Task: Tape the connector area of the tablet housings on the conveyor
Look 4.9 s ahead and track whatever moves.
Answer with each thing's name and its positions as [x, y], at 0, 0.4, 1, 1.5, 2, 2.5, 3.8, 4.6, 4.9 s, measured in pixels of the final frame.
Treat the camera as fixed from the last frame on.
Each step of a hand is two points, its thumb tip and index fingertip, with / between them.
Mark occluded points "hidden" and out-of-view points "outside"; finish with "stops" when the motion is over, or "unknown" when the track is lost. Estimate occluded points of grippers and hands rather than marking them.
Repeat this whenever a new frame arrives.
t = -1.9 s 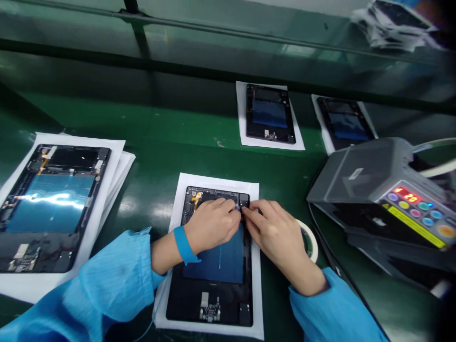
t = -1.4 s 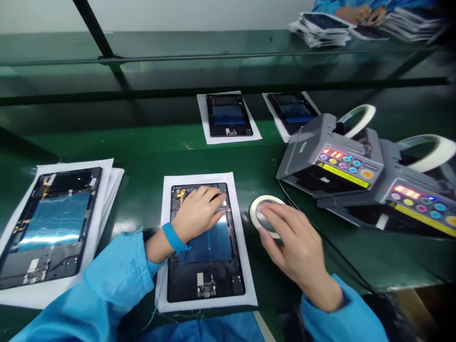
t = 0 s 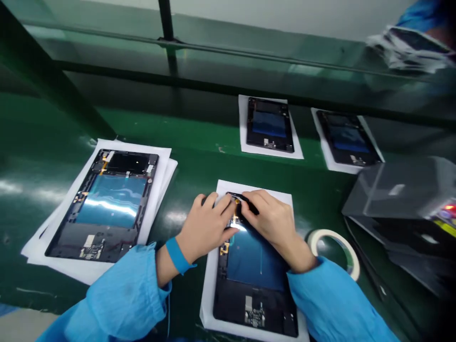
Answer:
black tablet housing on white sheet: [256, 268] [256, 268] [256, 268] [256, 268] [256, 268] [252, 261] [116, 204] stops
black tablet housing on white sheet: [269, 124] [269, 124] [269, 124] [269, 124] [269, 124] [229, 121] [262, 244] stops
left hand: [237, 229]/[235, 204] [239, 229]/[237, 204] [238, 226]/[237, 203] [238, 227]/[235, 205] [238, 228]/[234, 205] [211, 221]/[211, 224] [221, 296]/[230, 284] [246, 306]/[256, 303] [249, 310]/[252, 312]
right hand: [246, 200]/[243, 195] [246, 201]/[245, 196] [244, 200]/[243, 196] [240, 204]/[237, 198] [244, 211]/[237, 202] [245, 158]/[246, 152] [418, 251]/[446, 233] [419, 243]/[428, 228] [435, 248]/[426, 240]

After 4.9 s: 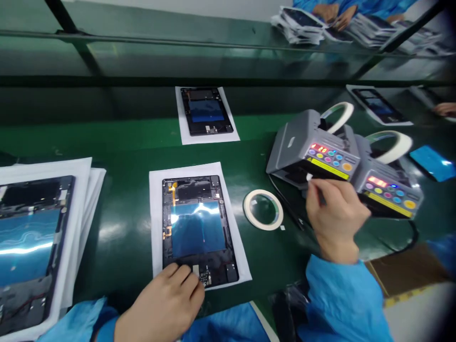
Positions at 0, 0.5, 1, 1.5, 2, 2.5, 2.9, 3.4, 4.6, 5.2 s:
small piece of white tape: [309, 177] [217, 189] [218, 195] [218, 192] [217, 188] [215, 189] [215, 190] [213, 189] [218, 191] hidden
left hand: [196, 292]/[198, 293] [219, 217]/[217, 199] [215, 198]/[213, 200] [213, 201]/[213, 199] [210, 204]/[212, 197] [210, 204]/[212, 199] [210, 204]/[212, 198] [210, 204]/[213, 196] [172, 213]/[172, 196] [172, 215]/[171, 197]
right hand: [309, 187]/[306, 183] [223, 192]/[219, 190] [224, 200]/[217, 194] [221, 206]/[218, 194] [223, 192]/[221, 186] [222, 193]/[220, 189] stops

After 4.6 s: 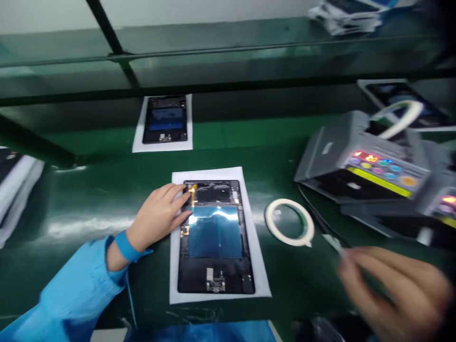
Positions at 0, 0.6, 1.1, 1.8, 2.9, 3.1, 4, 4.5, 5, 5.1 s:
black tablet housing on white sheet: [166, 120] [166, 120] [166, 120] [166, 120] [166, 120] [131, 130] [166, 180] [208, 240] stops
small piece of white tape: [425, 236] [425, 236] [425, 236] [425, 236] [425, 236] [425, 236] [425, 236] [419, 229] [269, 228] [221, 212]
left hand: [188, 212]/[189, 196] [188, 214]/[189, 197] [189, 212]/[190, 197] [188, 212]/[189, 197] [129, 166]/[129, 155] [108, 157]/[111, 153] unknown

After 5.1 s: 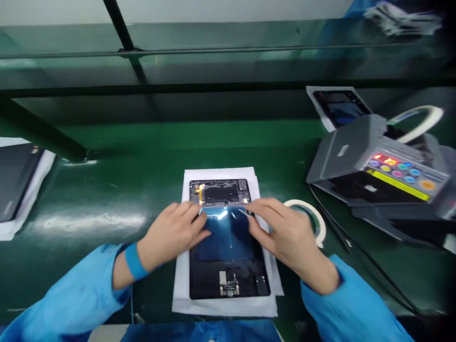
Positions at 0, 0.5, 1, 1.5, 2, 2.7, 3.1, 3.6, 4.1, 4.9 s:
small piece of white tape: [246, 208] [196, 183] [196, 185] [196, 186] hidden hidden hidden hidden [202, 184] [202, 184]
small piece of white tape: [370, 188] hidden hidden hidden hidden [372, 182] [368, 184] [295, 205] [247, 198] [243, 198]
left hand: [208, 235]/[203, 220] [204, 215]/[200, 194] [204, 215]/[199, 196] [205, 218]/[198, 196] [201, 210]/[203, 191] [200, 204]/[202, 186] [200, 203]/[203, 186] [213, 207]/[212, 193] [247, 204]/[241, 201] [240, 198]/[239, 202]
right hand: [252, 216]/[245, 208] [206, 187]/[203, 183] [205, 189]/[203, 186] [206, 194]/[202, 189] [283, 219]/[274, 204] [358, 198]/[369, 184] [356, 195]/[368, 186] [301, 208]/[297, 204] [257, 206]/[247, 198] [250, 212]/[244, 199]

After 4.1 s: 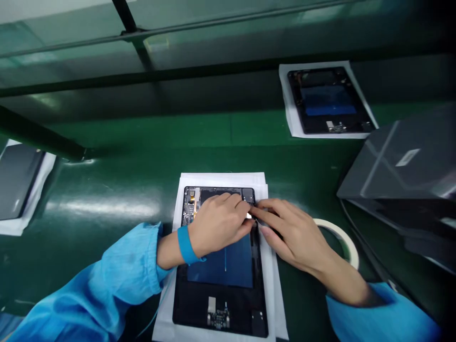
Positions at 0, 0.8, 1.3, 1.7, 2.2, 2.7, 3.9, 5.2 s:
small piece of white tape: [249, 214] [244, 211] [247, 200] [248, 203] [246, 202] [245, 201] [243, 205] [243, 205]
left hand: [250, 219]/[243, 214] [241, 211]/[241, 215] [242, 209]/[239, 214] [241, 209]/[239, 215] [239, 209]/[238, 214] [237, 207]/[237, 212] [188, 235]/[194, 228] [245, 206]/[245, 209]
right hand: [262, 225]/[251, 212] [252, 231]/[247, 212] [257, 208]/[253, 198] [256, 207]/[253, 202] [256, 206]/[254, 202] [251, 203]/[250, 206] [256, 229]/[251, 208] [252, 233]/[251, 225]

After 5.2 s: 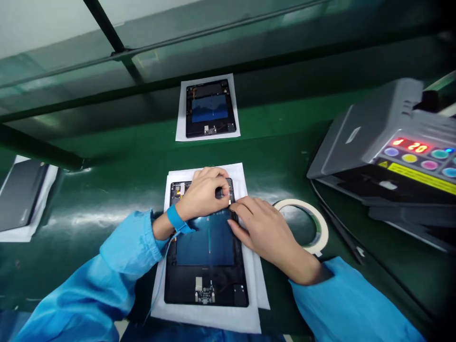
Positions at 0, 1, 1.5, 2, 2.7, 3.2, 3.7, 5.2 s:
black tablet housing on white sheet: [209, 108] [200, 123] [194, 249] [200, 243] stops
small piece of white tape: [388, 185] [388, 185] [388, 185] [388, 185] [370, 185] [238, 200] [223, 200] [226, 207]
left hand: [226, 196]/[226, 199] [183, 147]/[188, 149] [193, 324]/[205, 311] [199, 310]/[205, 311] [186, 323]/[193, 316] [170, 221]/[174, 218] [185, 227]/[188, 224] [221, 225]/[217, 204]
right hand: [232, 218]/[232, 212] [233, 223]/[231, 216] [256, 230]/[248, 215] [359, 209]/[379, 186] [361, 195]/[373, 187] [245, 207]/[239, 204] [228, 204]/[221, 197] [230, 211]/[224, 198]

